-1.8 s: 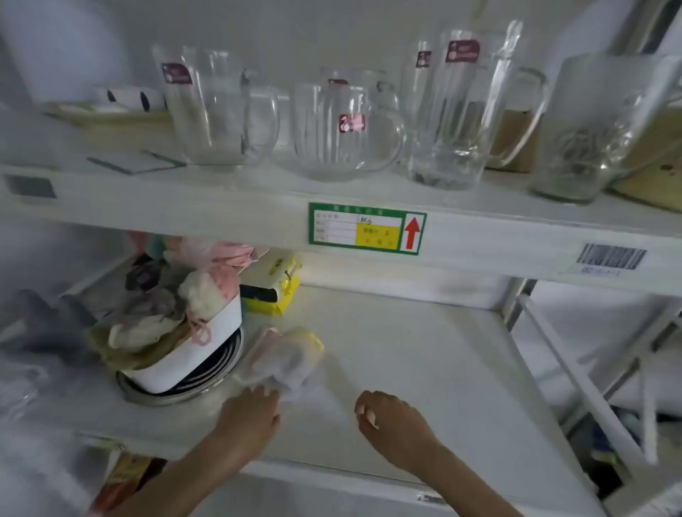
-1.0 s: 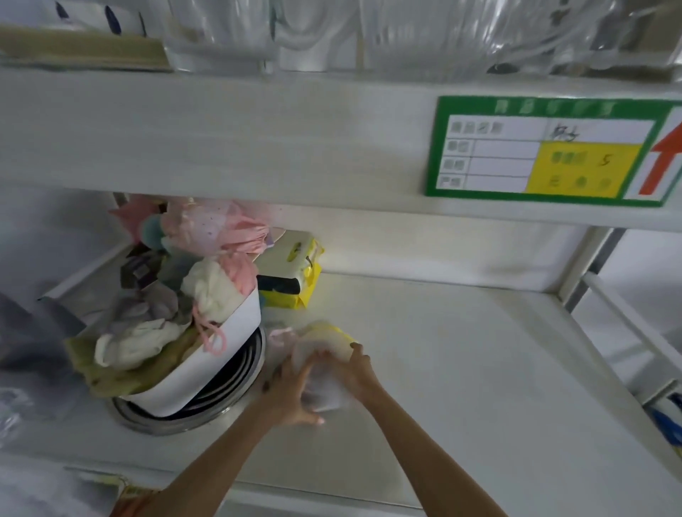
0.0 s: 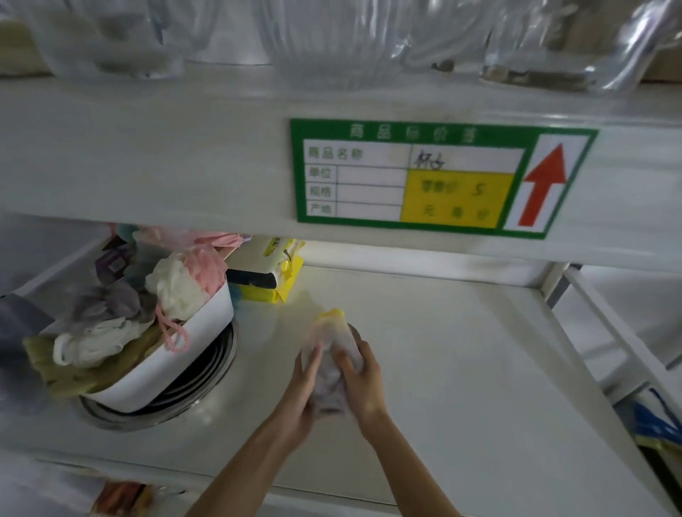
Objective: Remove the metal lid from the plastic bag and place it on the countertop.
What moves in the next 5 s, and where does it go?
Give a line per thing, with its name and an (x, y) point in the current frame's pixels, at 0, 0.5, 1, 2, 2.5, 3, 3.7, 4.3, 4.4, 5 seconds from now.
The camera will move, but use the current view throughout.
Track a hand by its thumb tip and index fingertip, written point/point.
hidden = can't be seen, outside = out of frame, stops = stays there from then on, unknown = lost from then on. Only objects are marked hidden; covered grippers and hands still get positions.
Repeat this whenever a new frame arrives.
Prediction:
small round metal lid: hidden (364, 348) (356, 345) (366, 362) (358, 340) (364, 337) (371, 337) stops
medium round metal lid: hidden hidden hidden hidden hidden (325, 399) (341, 417) (346, 401) (348, 398) (365, 384)
mesh bag with orange trim: hidden (340, 367) (330, 369) (333, 386) (327, 388) (311, 381) hidden hidden hidden (310, 433)
mesh bag with bright yellow trim: (330, 360) (333, 369) (315, 363) (343, 382) (335, 380) (318, 372) (329, 378) (313, 379) (313, 380) (304, 416)
left hand: (328, 345)/(336, 350) (338, 368)/(346, 370) (326, 368)/(339, 375) (350, 388)/(341, 384) (343, 382)/(335, 380) (319, 376)/(317, 374) (330, 375)/(331, 376) (311, 388)/(316, 396) (313, 392)/(317, 399) (308, 425)/(301, 423)
right hand: (335, 348)/(338, 338) (339, 375)/(336, 357) (355, 372)/(353, 354) (360, 369)/(353, 334) (379, 347)/(371, 331) (374, 335)/(375, 324) (341, 415)/(341, 401) (344, 415)/(336, 386) (349, 413)/(345, 387) (371, 388)/(375, 375)

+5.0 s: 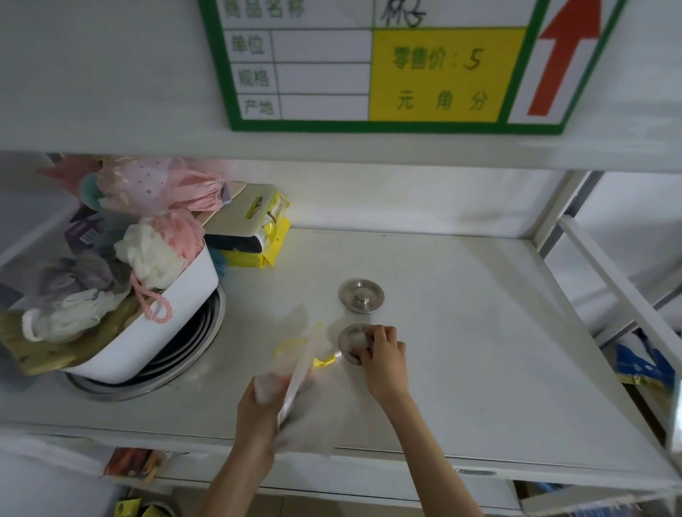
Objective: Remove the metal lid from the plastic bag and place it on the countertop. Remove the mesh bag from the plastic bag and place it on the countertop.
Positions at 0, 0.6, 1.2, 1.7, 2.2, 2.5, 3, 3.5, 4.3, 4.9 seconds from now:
mesh bag with orange trim: (304, 392) (303, 378) (305, 381) (323, 388) (311, 380) (308, 385) (304, 382) (290, 385) (344, 352) (385, 327)
mesh bag with bright yellow trim: (295, 376) (280, 360) (284, 363) (302, 367) (292, 363) (288, 365) (288, 369) (273, 372) (293, 340) (338, 323)
left hand: (301, 385)/(295, 383) (294, 358)/(291, 361) (285, 378)/(288, 385) (311, 382)/(314, 384) (301, 385)/(303, 386) (297, 377)/(301, 378) (297, 378)/(304, 395) (287, 389)/(284, 373) (311, 356)/(306, 372) (336, 315)/(335, 332)
right hand: (364, 345)/(368, 333) (346, 382)/(344, 375) (337, 399)/(323, 401) (343, 388)/(334, 390) (337, 410)/(325, 405) (328, 410)/(312, 392) (330, 391)/(327, 355) (364, 403)/(364, 375) (356, 366)/(368, 342) (425, 317)/(415, 316)

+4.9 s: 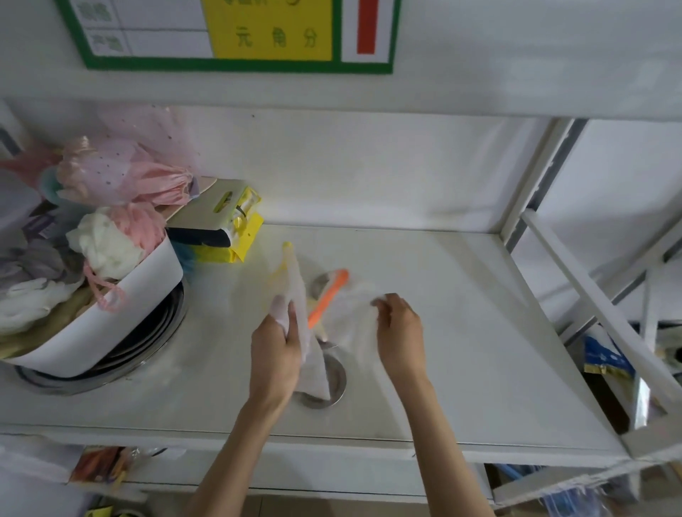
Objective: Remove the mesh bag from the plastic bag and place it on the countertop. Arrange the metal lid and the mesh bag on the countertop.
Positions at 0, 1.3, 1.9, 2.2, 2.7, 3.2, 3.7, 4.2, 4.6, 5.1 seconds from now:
mesh bag with orange trim: (346, 314) (394, 298) stops
mesh bag with bright yellow trim: (295, 309) (374, 360) (389, 372) (423, 374) (456, 387) (476, 403) (466, 393) (463, 397) (466, 391) (461, 384)
mesh bag with pink trim: hidden hidden hidden (388, 371) (383, 377) (381, 396) (387, 386) (390, 391) (390, 385) (396, 376)
left hand: (293, 301)/(292, 318) (380, 309)/(369, 327) (386, 321)/(379, 338) (383, 359)/(398, 339) (426, 400)/(406, 395) (402, 383)/(393, 372) (411, 369)/(412, 356) (397, 319)/(400, 302) (400, 408)/(405, 384) (404, 392)/(407, 373)
right hand: (385, 304)/(376, 304) (469, 301)/(471, 284) (400, 360)/(412, 343) (454, 359)/(446, 340) (477, 385)/(477, 365) (456, 398)/(457, 386) (450, 364)/(448, 351) (435, 326)/(434, 308) (451, 399)/(451, 376) (447, 383)/(446, 367)

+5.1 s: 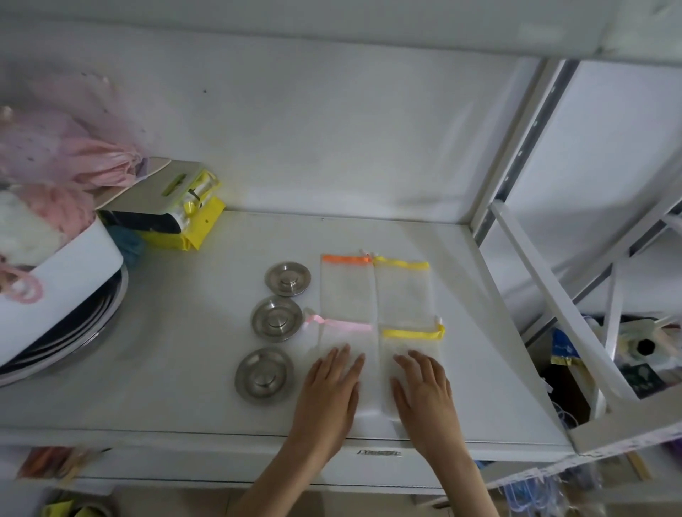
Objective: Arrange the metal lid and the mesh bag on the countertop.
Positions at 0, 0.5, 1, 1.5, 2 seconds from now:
left hand: (353, 387)/(359, 367) (272, 417)/(278, 388) (273, 387)/(281, 382) (275, 389)/(283, 382) (277, 394)/(285, 378)
right hand: (397, 378)/(399, 361) (271, 336)/(265, 322) (276, 300)/(281, 284) (284, 314)/(281, 298) (279, 346)/(285, 334)

